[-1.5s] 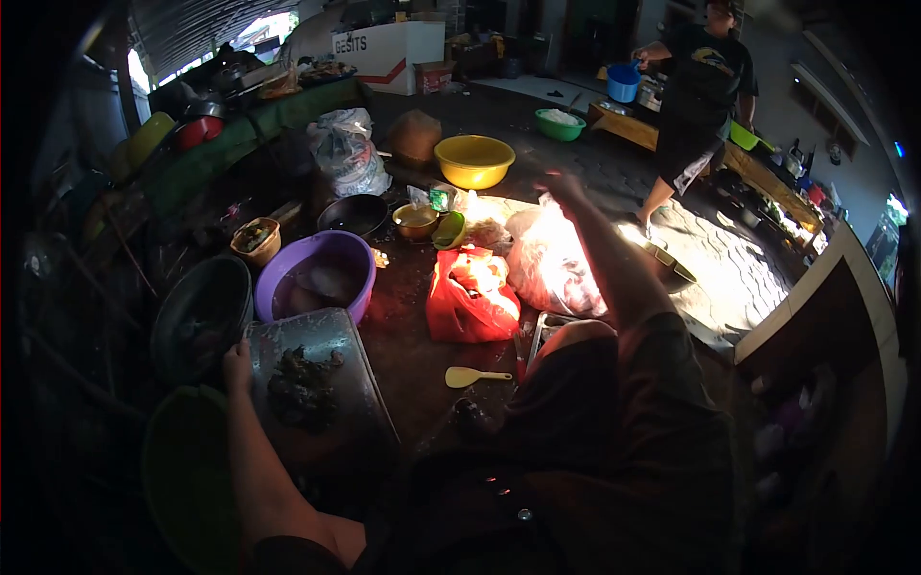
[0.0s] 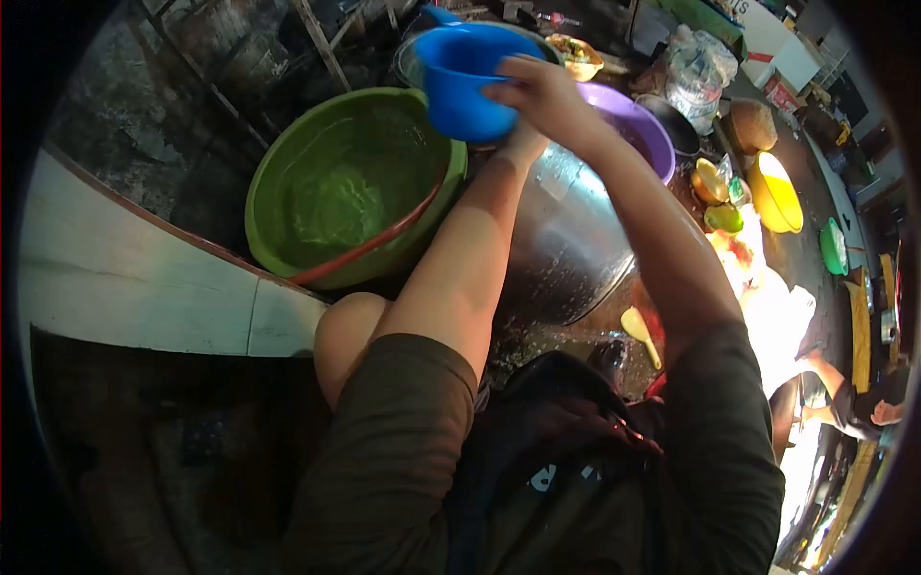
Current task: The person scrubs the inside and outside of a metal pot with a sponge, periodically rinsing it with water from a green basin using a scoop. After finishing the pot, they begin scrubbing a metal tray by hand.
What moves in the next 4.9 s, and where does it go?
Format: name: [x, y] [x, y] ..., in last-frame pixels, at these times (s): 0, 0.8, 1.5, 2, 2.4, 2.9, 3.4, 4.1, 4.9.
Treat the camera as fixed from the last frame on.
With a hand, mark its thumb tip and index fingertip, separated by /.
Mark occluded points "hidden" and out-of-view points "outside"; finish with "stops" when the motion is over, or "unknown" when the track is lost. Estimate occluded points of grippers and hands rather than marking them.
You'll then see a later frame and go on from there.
large metal pot: [554, 237] [567, 220] [564, 221] [562, 216] [562, 220] [561, 246] [554, 273] [575, 245] [570, 256]
green scrubbing sponge: [552, 200] [552, 200] [545, 199] [539, 199] [528, 298] [541, 192] [530, 177] [571, 200] [547, 235]
blue plastic water scoop: [472, 82] [578, 176] stops
left hand: [554, 105]/[537, 88] [565, 118]/[546, 120] [563, 120]/[545, 120] [557, 116]/[544, 117] [553, 124]/[539, 127] [515, 160]/[520, 166] [511, 170]/[529, 192] [572, 169]/[565, 174] [582, 171]/[572, 178]
right hand: [495, 92]/[501, 85] [516, 339]/[505, 334] [516, 350]/[502, 338] [516, 256]/[520, 230] [553, 330]/[537, 312] [527, 217]/[539, 189] [524, 191]/[536, 163] [588, 227]/[606, 200] [560, 288]/[565, 249]

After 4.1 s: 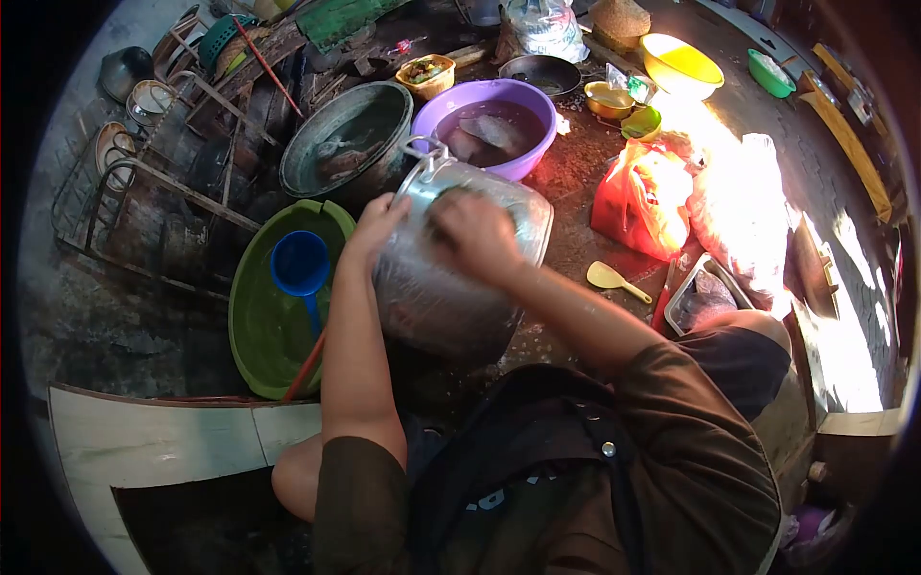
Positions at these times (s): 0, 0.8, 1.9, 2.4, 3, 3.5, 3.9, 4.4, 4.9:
large metal pot: [458, 259] [449, 274] [459, 267] [437, 284] [455, 270] [458, 252] [463, 266] [461, 267] [429, 276]
green scrubbing sponge: [453, 216] [445, 258] [444, 205] [412, 200] [476, 294] [503, 221] [497, 186] [435, 224] [516, 234]
left hand: [411, 202]/[414, 207] [408, 203]/[415, 209] [399, 217]/[407, 220] [358, 245]/[374, 244] [420, 181]/[406, 187] [414, 190]/[398, 206] [393, 225]/[384, 246] [375, 222]/[382, 242] [360, 243]/[350, 261]
right hand: [441, 244]/[440, 213] [441, 311]/[414, 282] [443, 216]/[442, 189] [404, 217]/[405, 188] [470, 356]/[446, 330] [489, 244]/[495, 208] [489, 196]/[486, 181] [414, 282]/[393, 239] [500, 205]/[490, 218]

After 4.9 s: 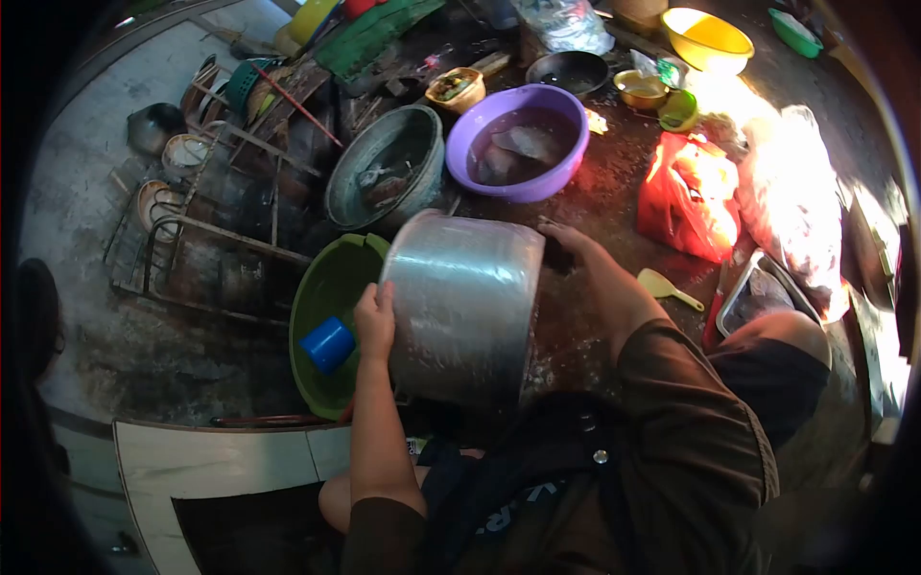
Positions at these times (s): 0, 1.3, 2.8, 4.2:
large metal pot: [460, 309] [494, 282] [471, 289] [484, 264]
green scrubbing sponge: [554, 252] [595, 247] hidden hidden
left hand: [390, 284]/[384, 300] [446, 235]/[441, 224] [448, 246]/[422, 222] [431, 228]/[425, 206]
right hand: [534, 224]/[528, 237] [602, 214]/[602, 212] [448, 307]/[458, 269] [438, 226]/[427, 231]

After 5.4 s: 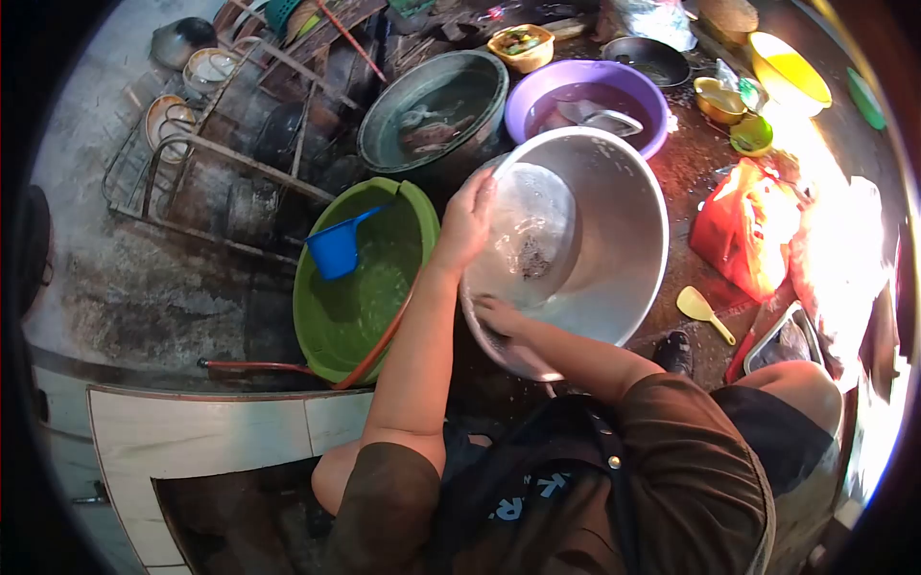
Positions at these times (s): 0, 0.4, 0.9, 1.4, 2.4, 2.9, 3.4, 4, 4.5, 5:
large metal pot: [564, 254] [571, 259] [574, 254] [569, 242] [569, 230] [570, 240] [579, 245] [580, 240] [581, 238] [575, 250]
green scrubbing sponge: [489, 319] [613, 160] [586, 269] [573, 293] [528, 183] [511, 191] [490, 201] [578, 145] [621, 246] [539, 328]
left hand: [493, 181]/[501, 171] [495, 177]/[501, 169] [503, 179]/[510, 170] [502, 177]/[509, 170] [490, 173]/[498, 166] [492, 172]/[500, 166] [481, 201]/[480, 187] [507, 198]/[508, 165] [556, 182]/[552, 151] [527, 188]/[525, 159]
right hand: [476, 310]/[473, 300] [638, 155]/[632, 142] [584, 298]/[570, 287] [549, 309]/[557, 284] [520, 201]/[516, 176] [449, 224]/[439, 222] [482, 197]/[492, 197] [604, 127]/[589, 120] [632, 277]/[618, 265] [525, 344]/[517, 330]

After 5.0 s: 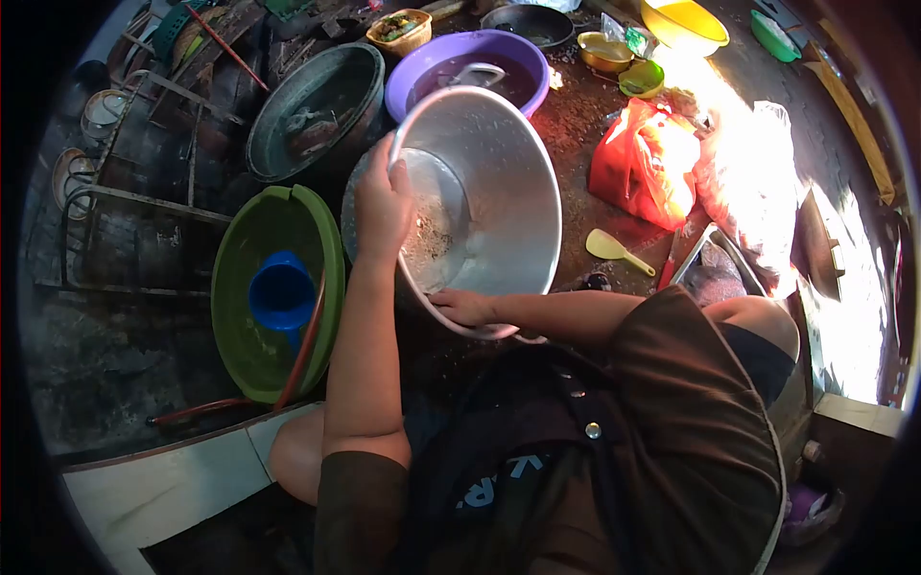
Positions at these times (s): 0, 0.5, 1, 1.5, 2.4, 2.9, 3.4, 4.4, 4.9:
large metal pot: [460, 213] [458, 215] [455, 216] [475, 212] [441, 236] [438, 225] [441, 224] stops
green scrubbing sponge: [449, 299] [485, 271] [605, 224] hidden hidden hidden hidden hidden hidden
blue plastic water scoop: [282, 293] [282, 293] [282, 293] [282, 293] [282, 293] [199, 293] [172, 318] [143, 427] [217, 312]
left hand: [401, 162]/[395, 135] [401, 163]/[394, 136] [390, 184]/[376, 154] [387, 232]/[371, 202] [275, 245]/[281, 260] [267, 222]/[273, 224] [243, 232]/[250, 230] [286, 303]/[278, 320] [325, 287]/[314, 297]
right hand: [438, 318]/[428, 307] [481, 300]/[474, 288] [603, 206]/[592, 221] [742, 309]/[742, 312] [438, 326]/[420, 283] [422, 321]/[413, 298] [416, 317]/[408, 301] [351, 238]/[348, 236] [347, 215]/[341, 219]

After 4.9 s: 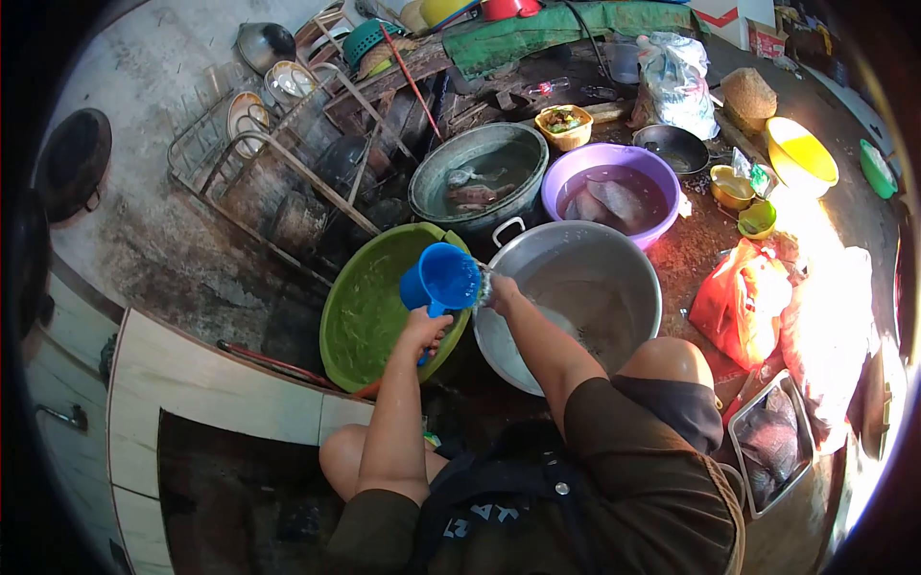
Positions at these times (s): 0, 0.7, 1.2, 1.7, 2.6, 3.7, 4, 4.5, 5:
blue plastic water scoop: [440, 280] [534, 236] [400, 312] [433, 300] [414, 244] [393, 315] [402, 315] [413, 308] [424, 272]
left hand: [454, 319]/[441, 322] [526, 300]/[513, 295] [409, 340]/[402, 337] [410, 342]/[403, 346] [417, 303]/[412, 297] [398, 333]/[395, 333] [407, 323]/[401, 322] [421, 328]/[419, 337] [412, 304]/[405, 315]
right hand: [486, 273]/[479, 274] [612, 277]/[612, 282] [516, 327]/[517, 326] [487, 317]/[488, 314] [503, 378]/[506, 372] [612, 302]/[604, 277] [641, 288]/[628, 270] [552, 358]/[544, 340] [531, 393]/[524, 378]

